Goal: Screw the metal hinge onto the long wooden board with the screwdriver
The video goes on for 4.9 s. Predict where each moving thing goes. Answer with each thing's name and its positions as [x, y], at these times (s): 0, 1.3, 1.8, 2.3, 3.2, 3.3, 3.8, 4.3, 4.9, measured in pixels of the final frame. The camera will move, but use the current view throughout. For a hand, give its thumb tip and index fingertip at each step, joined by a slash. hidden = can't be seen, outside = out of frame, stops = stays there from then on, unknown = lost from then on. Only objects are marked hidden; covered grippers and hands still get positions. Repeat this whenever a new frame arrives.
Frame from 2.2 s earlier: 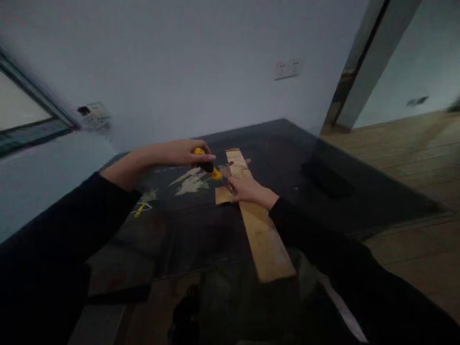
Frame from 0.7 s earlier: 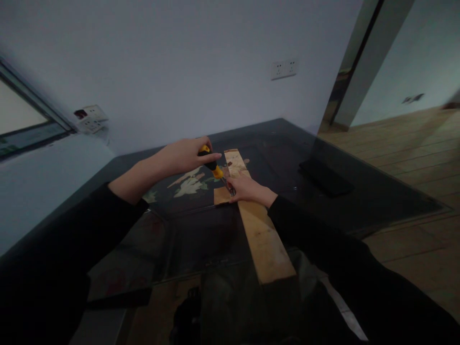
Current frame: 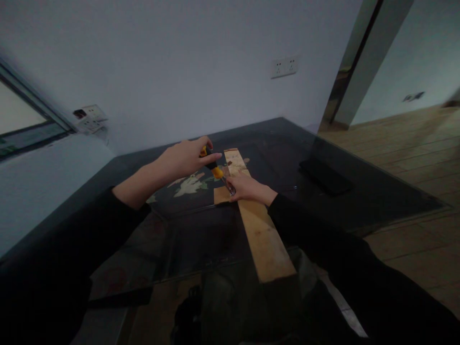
left hand: [218, 156]/[210, 150] [214, 156]/[211, 151] [214, 161]/[209, 154] [214, 158]/[205, 155] [213, 158]/[205, 156] [211, 156]/[204, 156] [213, 160]/[204, 159] [211, 159]/[205, 156] [211, 161]/[209, 158]

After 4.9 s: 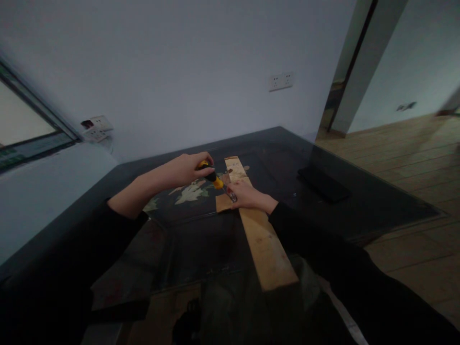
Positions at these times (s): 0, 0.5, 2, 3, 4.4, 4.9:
yellow and black screwdriver: [217, 182] [217, 182] [215, 181] [215, 179] [273, 180] [296, 187]
long wooden board with hinged block: [256, 223] [256, 223] [256, 223] [256, 223] [256, 223] [260, 213]
left hand: [213, 170]/[211, 166] [215, 170]/[209, 164] [211, 168]/[207, 163] [210, 164]/[205, 163] [279, 270]/[279, 241] [297, 285]/[295, 257]
right hand: [233, 208]/[228, 195] [232, 208]/[231, 199] [237, 202]/[235, 205] [237, 201]/[236, 203] [274, 184]/[271, 186] [298, 198]/[293, 181]

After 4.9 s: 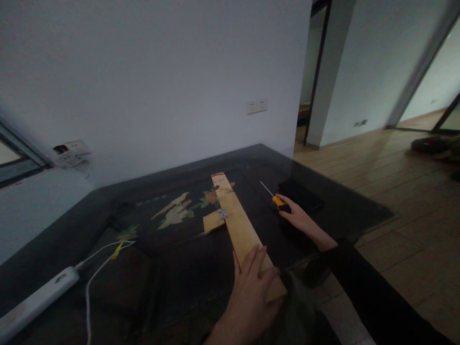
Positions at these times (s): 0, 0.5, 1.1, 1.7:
long wooden board with hinged block: [242, 232] [259, 219] [262, 210] [260, 208]
left hand: [286, 305]/[282, 274] [309, 279]/[300, 254] [310, 258]/[301, 238] [304, 258]/[299, 237]

